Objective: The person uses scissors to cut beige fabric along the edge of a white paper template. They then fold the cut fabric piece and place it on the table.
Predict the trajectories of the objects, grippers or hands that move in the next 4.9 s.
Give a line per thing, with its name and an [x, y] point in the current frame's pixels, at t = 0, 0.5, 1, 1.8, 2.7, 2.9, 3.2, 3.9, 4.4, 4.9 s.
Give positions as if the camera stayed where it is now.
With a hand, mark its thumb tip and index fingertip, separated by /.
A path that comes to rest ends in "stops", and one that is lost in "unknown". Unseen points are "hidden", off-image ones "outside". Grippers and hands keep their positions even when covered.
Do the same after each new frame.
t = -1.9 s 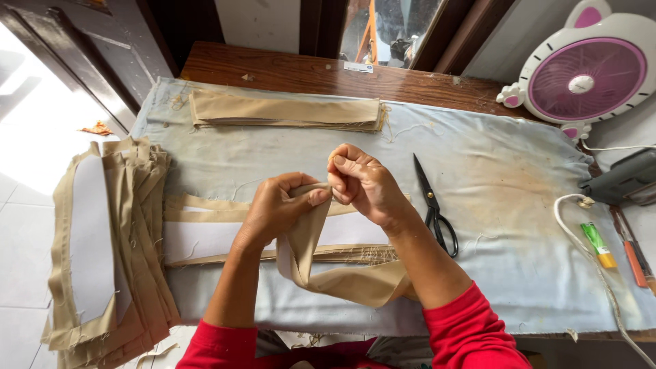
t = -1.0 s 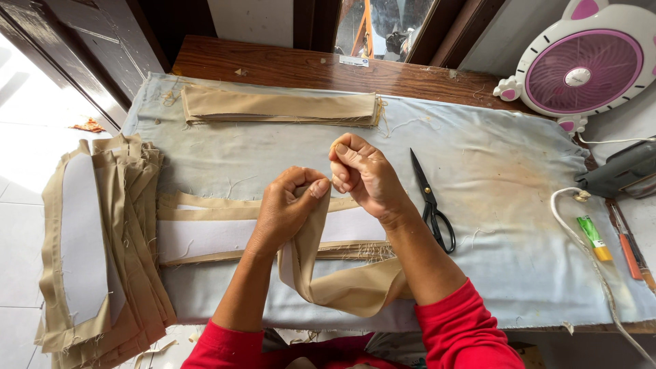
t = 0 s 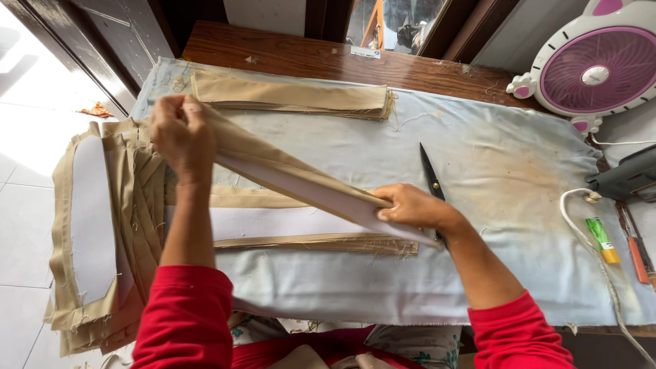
plain beige fabric collar strip: [297, 181] [284, 182] [290, 186] [274, 177] [282, 176] [284, 177] [285, 173] [286, 169] [291, 168] [313, 169]
left hand: [191, 103]/[189, 103] [341, 202]/[346, 161] [362, 199]/[357, 190] [348, 164]/[355, 164] [357, 159]/[355, 153] [359, 168]/[358, 160] [360, 167]/[362, 160] [343, 166]/[345, 159] [341, 165]/[343, 162] [298, 171]/[302, 159]
right hand: [380, 218]/[369, 208] [351, 213]/[363, 209] [367, 190]/[365, 189] [349, 173]/[358, 159] [357, 165]/[366, 160] [365, 168]/[370, 167] [368, 166]/[369, 163] [373, 160]/[382, 158] [402, 153]/[409, 151] [420, 161]/[421, 148]

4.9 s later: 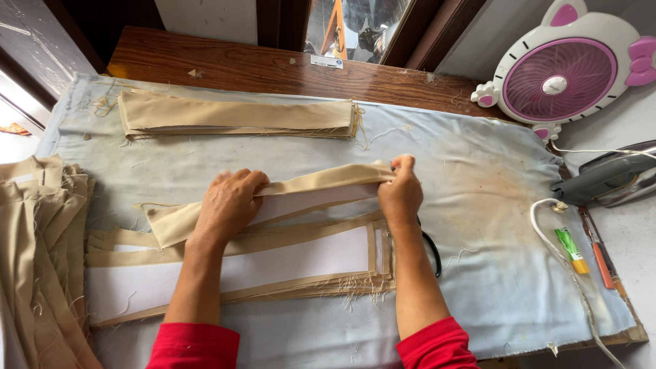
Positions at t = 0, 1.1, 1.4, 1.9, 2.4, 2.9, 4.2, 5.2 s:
plain beige fabric collar strip: [277, 197] [200, 168] [205, 169] [201, 168] [200, 168] [206, 164] [208, 158] [208, 158]
left hand: [260, 200]/[263, 186] [280, 180]/[273, 174] [298, 194]/[286, 182] [288, 189]/[282, 185] [285, 186]/[294, 190] [291, 198]/[284, 188] [289, 181]/[287, 174] [299, 185]/[301, 180]
right hand: [394, 181]/[395, 166] [308, 187]/[308, 177] [300, 202]/[301, 193] [298, 198]/[297, 197] [305, 203]/[301, 206] [310, 202]/[301, 186] [325, 193]/[326, 195] [310, 204]/[308, 204]

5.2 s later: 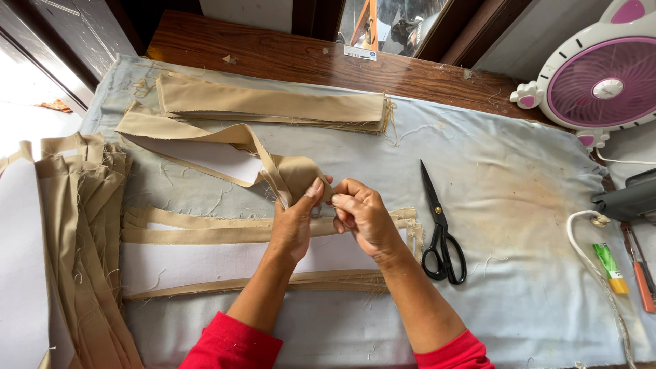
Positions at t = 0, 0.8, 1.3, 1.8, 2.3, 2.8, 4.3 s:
plain beige fabric collar strip: [236, 147] [280, 173] [291, 175] [295, 182] [295, 184] [295, 191] [295, 190]
left hand: [324, 178]/[326, 174] [175, 150]/[187, 145] [152, 153]/[160, 156] [158, 154]/[169, 167] [184, 164]/[175, 160] [312, 212]/[307, 182] [186, 175]/[175, 171]
right hand: [333, 198]/[330, 198] [412, 169]/[410, 170] [421, 157]/[417, 162] [435, 155]/[435, 168] [398, 157]/[409, 163] [315, 208]/[307, 182] [406, 180]/[409, 169]

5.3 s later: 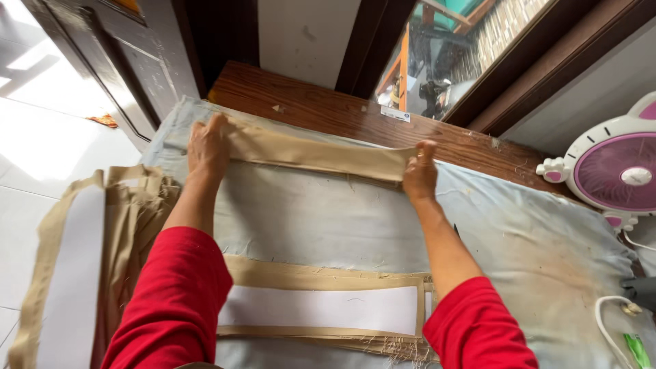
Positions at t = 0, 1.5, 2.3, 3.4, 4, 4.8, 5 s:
plain beige fabric collar strip: [316, 155] [319, 177] stops
beige fabric piece with white template: [292, 309] [292, 309] [279, 298] [352, 184] [330, 231] [351, 268] [346, 259]
left hand: [220, 136]/[225, 125] [209, 152]/[213, 122] [363, 316]/[362, 284] [271, 159]/[216, 115] [347, 295]/[299, 255] outside/[361, 361] outside
right hand: [415, 161]/[419, 147] [343, 331]/[344, 334] [399, 275]/[400, 273] [434, 258]/[437, 247] [370, 294]/[370, 285] [355, 217]/[365, 199] [347, 211]/[354, 185]

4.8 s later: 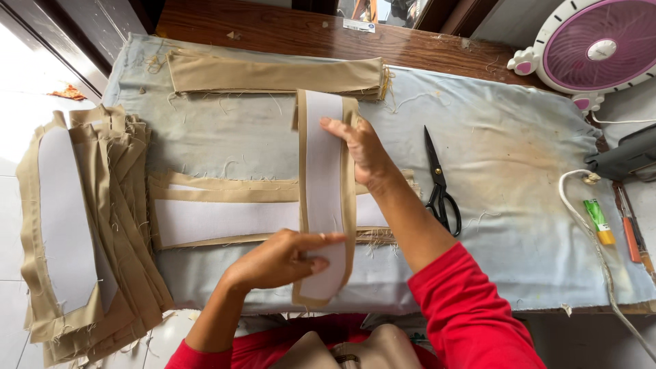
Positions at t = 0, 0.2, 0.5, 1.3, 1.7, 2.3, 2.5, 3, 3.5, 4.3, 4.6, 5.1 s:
beige fabric piece with white template: [325, 169] [319, 161] [315, 185] [281, 136] [283, 141] [281, 132] [282, 136] [300, 179] [306, 156] [312, 158] [307, 151] [303, 130]
black tailor scissors: [439, 177] [439, 177] [439, 177] [435, 200] [389, 271] [376, 297] [389, 283] [414, 218] [384, 201] [387, 205] [392, 242] [368, 245]
left hand: [322, 268]/[341, 241] [325, 272]/[346, 247] [325, 260]/[332, 224] [311, 199]/[316, 183] [318, 208]/[312, 184] [313, 196]/[282, 160] [316, 201]/[283, 166] [292, 133]/[248, 113] [288, 89]/[260, 63] [339, 225]/[338, 225] [329, 177]/[338, 176] [324, 162]/[333, 159]
right hand: [322, 121]/[333, 108] [315, 119]/[318, 92] [371, 156]/[370, 136] [459, 224]/[436, 224] [422, 322]/[394, 314] [404, 349]/[376, 342] [392, 342]/[373, 326] [363, 262]/[374, 246] [348, 237]/[354, 236] [360, 246]/[362, 244] [388, 286]/[375, 281] [371, 296]/[366, 295]

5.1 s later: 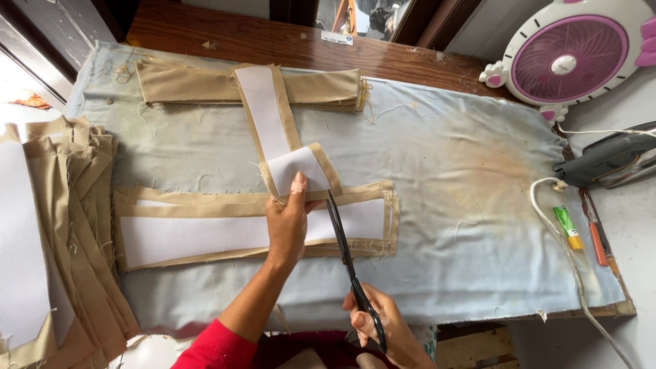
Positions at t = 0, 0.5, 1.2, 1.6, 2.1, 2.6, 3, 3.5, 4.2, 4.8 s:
beige fabric piece with white template: [277, 146] [268, 136] [269, 140] [269, 142] [271, 148] [270, 149] [273, 155] [278, 166] [284, 164] [295, 159]
black tailor scissors: [347, 261] [346, 243] [348, 249] [349, 250] [347, 238] [350, 240] [349, 262] [345, 272] [342, 257] [343, 260]
left hand: [300, 176]/[310, 174] [291, 163]/[302, 163] [292, 170]/[302, 169] [292, 171]/[300, 168] [302, 180]/[310, 179] [302, 180]/[310, 188] [299, 221]/[295, 172] [296, 249]/[293, 198] [303, 254]/[302, 203] [295, 196]/[295, 173]
right hand: [351, 315]/[347, 312] [349, 295]/[347, 291] [344, 293]/[349, 297] [341, 293]/[354, 302] [339, 285]/[347, 289] [341, 283]/[354, 292] [350, 310]/[357, 318] [346, 321]/[353, 328] [342, 302]/[347, 314] [341, 307]/[350, 318]

